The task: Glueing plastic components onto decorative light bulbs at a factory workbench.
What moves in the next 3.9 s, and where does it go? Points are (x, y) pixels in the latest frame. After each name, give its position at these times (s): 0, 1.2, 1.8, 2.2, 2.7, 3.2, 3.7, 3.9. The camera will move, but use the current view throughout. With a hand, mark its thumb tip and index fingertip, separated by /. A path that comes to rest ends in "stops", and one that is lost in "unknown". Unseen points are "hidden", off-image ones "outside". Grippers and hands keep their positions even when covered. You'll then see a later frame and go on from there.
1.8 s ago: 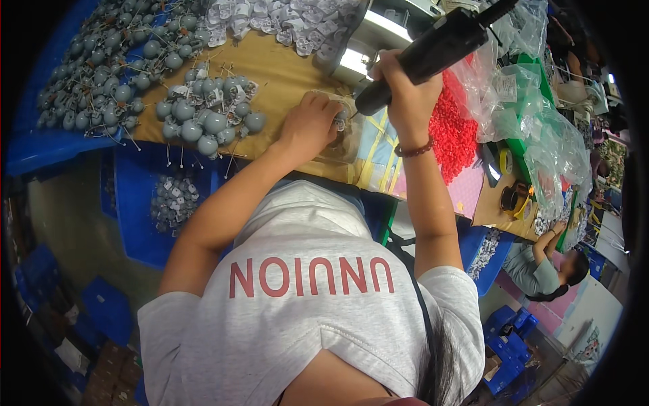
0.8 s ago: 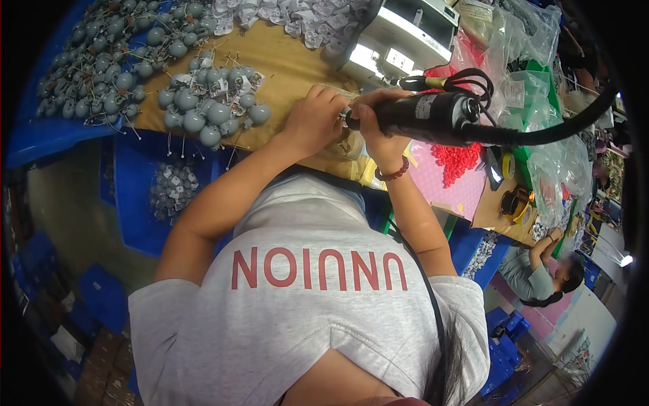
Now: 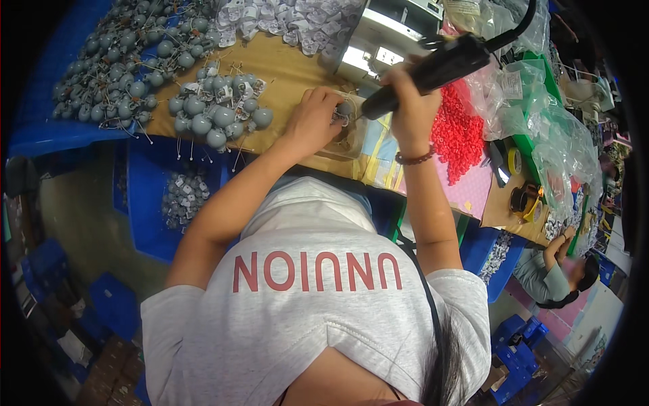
black electric screwdriver: (426, 76) (431, 59) stops
gray bulb assembly with white clip: (341, 115) (340, 115) (339, 114) (341, 115) (256, 79) hidden hidden hidden
small white plastic clip: hidden hidden hidden hidden hidden (293, 34) (321, 63) (337, 128)
tiny red plastic insert: hidden hidden hidden hidden hidden hidden (436, 105) (398, 102)
left hand: (339, 122)/(340, 101) (338, 125)/(340, 106) (336, 124)/(340, 107) (337, 125)/(341, 107) (264, 89)/(259, 66) (289, 46)/(285, 34) (311, 76)/(314, 67) (332, 129)/(337, 124)
right hand: (393, 72)/(404, 63) (346, 87)/(342, 86) (349, 84)/(346, 85) (351, 83)/(348, 84) (399, 102)/(397, 94) (436, 110)/(436, 104) (437, 109)/(439, 108) (404, 111)/(408, 108)

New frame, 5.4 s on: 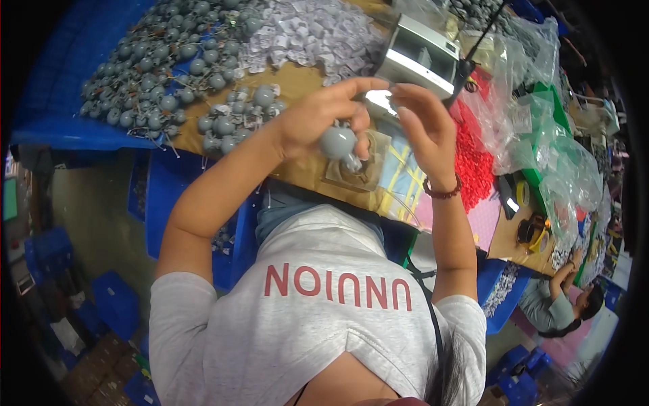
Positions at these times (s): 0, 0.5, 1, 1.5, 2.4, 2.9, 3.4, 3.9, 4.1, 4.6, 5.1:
black electric screwdriver: (456, 86) (456, 86) (456, 86) (456, 86) (456, 86) (456, 86) (456, 86) (450, 104) (492, 121) (450, 68) (425, 108)
gray bulb with wire and small ball: (338, 142) (343, 163) (342, 169) (348, 165) (349, 164) (353, 160) (361, 160) stops
small white plastic clip: (352, 163) (362, 152) (360, 150) (360, 147) (362, 151) (360, 152) (364, 154) stops
tiny red plastic insert: (391, 89) (362, 153) hidden hidden hidden hidden hidden hidden hidden hidden hidden
left hand: (361, 100)/(384, 87) (353, 155)/(357, 150) (347, 177)/(353, 160) (345, 170)/(357, 151) (347, 169)/(359, 154) (344, 169)/(358, 155) (360, 162)/(368, 143) stops
right hand: (397, 116)/(396, 97) (381, 158)/(380, 153) (368, 159)/(362, 149) (369, 172)/(363, 159) (395, 153)/(397, 138) (367, 152)/(376, 148) (379, 145)/(388, 131) (447, 100)/(457, 96) (474, 101)/(494, 95) (416, 66)/(431, 65) (385, 113)/(403, 87)

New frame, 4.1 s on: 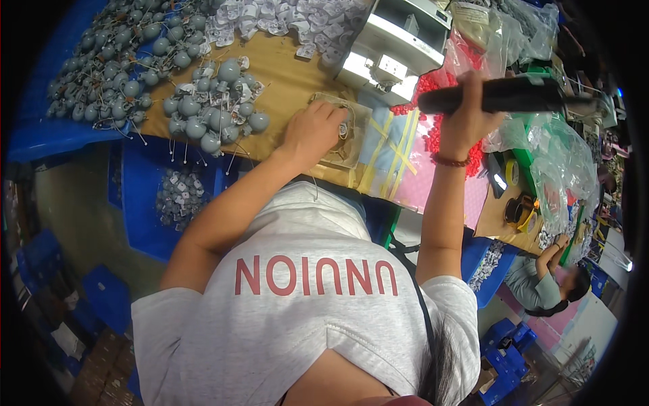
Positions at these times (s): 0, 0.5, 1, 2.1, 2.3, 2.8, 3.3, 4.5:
black electric screwdriver: (490, 96) (444, 33) (414, 77) (407, 115) (406, 110) (450, 89) (435, 79) (435, 79)
right hand: (467, 72)/(490, 68) (401, 31)/(418, 30) (364, 82)/(385, 54) (350, 113)/(353, 115) (349, 112)/(352, 110) (429, 83)/(437, 82) (350, 112)/(350, 107) (362, 92)/(356, 90)

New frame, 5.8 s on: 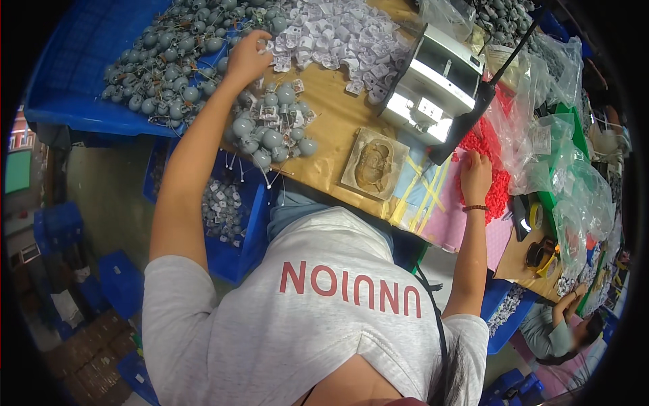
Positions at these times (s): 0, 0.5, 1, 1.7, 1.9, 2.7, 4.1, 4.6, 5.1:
gray bulb with wire and small ball: hidden hidden hidden hidden hidden hidden (435, 104) (353, 179) (360, 186)
small white plastic clip: (268, 46) (316, 51) (384, 164) (377, 159) stops
tiny red plastic insert: hidden hidden (463, 158) (379, 160) (374, 160) (376, 160) (376, 160) (375, 159) hidden
left hand: (270, 56)/(269, 41) (318, 63)/(321, 48) (376, 176)/(388, 166) (372, 168)/(376, 153) (361, 137)/(367, 114) outside (411, 114)/(439, 72) (361, 185)/(362, 170) (365, 194)/(368, 184)
right hand: (469, 162)/(470, 156) (467, 158)/(469, 154) (461, 162)/(464, 159) (381, 169)/(385, 165) (377, 171)/(379, 163) (404, 158)/(403, 151) (422, 146)/(458, 122) (388, 170)/(386, 162) (380, 171)/(379, 165)

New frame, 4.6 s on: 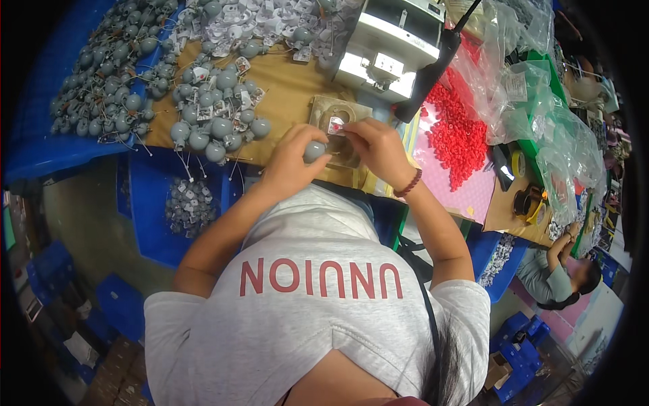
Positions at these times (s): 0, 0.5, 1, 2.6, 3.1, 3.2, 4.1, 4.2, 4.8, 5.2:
black electric screwdriver: (430, 76) (430, 76) (430, 76) (430, 76) (430, 76) (430, 74) (426, 30) (428, 45) (430, 22) (410, 66)
gray bulb with wire and small ball: (314, 152) (323, 159) (329, 145) (333, 136) (338, 131) stops
left hand: (324, 157)/(323, 141) (330, 166)/(331, 155) (322, 151)/(331, 128) (326, 146)/(334, 133) (337, 134)/(341, 117) stops
right hand: (351, 136)/(348, 128) (344, 138)/(341, 132) (348, 150)/(342, 128) (347, 130)/(351, 106) (417, 85)/(439, 74) (420, 79)/(438, 72) (388, 31)/(401, 24) (380, 49)/(395, 32) (393, 19)/(407, 14) (359, 77)/(361, 76)

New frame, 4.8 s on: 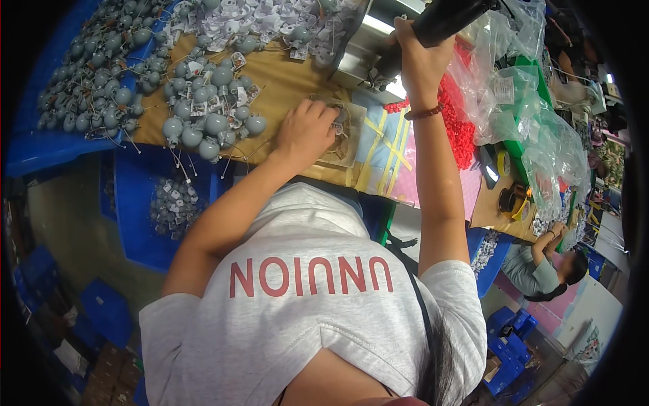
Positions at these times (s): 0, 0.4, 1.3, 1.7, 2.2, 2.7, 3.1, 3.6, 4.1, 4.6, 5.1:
black electric screwdriver: (431, 28) (411, 69) (405, 114) (398, 91) (432, 78) (424, 71) stops
gray bulb with wire and small ball: (335, 129) (336, 126) (333, 129) (331, 126) (333, 126) (336, 124) (333, 125) (230, 91) hidden hidden hidden
small white plastic clip: hidden hidden hidden hidden hidden hidden hidden hidden (208, 21) (247, 21) (343, 130)
left hand: (332, 132)/(335, 114) (330, 134)/(335, 114) (329, 131)/(333, 118) (330, 131)/(331, 111) (332, 134)/(335, 114) (331, 136)/(333, 118) (329, 134)/(331, 116) (237, 97)/(240, 77) (207, 30)/(206, 23) (247, 28)/(244, 19) (331, 142)/(342, 135)
right hand: (396, 23)/(410, 19) (361, 78)/(364, 77) (341, 111)/(353, 105) (347, 102)/(354, 96) (409, 102)/(420, 92) (348, 92)/(346, 94) (347, 88)/(346, 89) (415, 112)/(413, 108) (424, 124)/(423, 119) (430, 124)/(429, 120) (431, 121)/(432, 115)

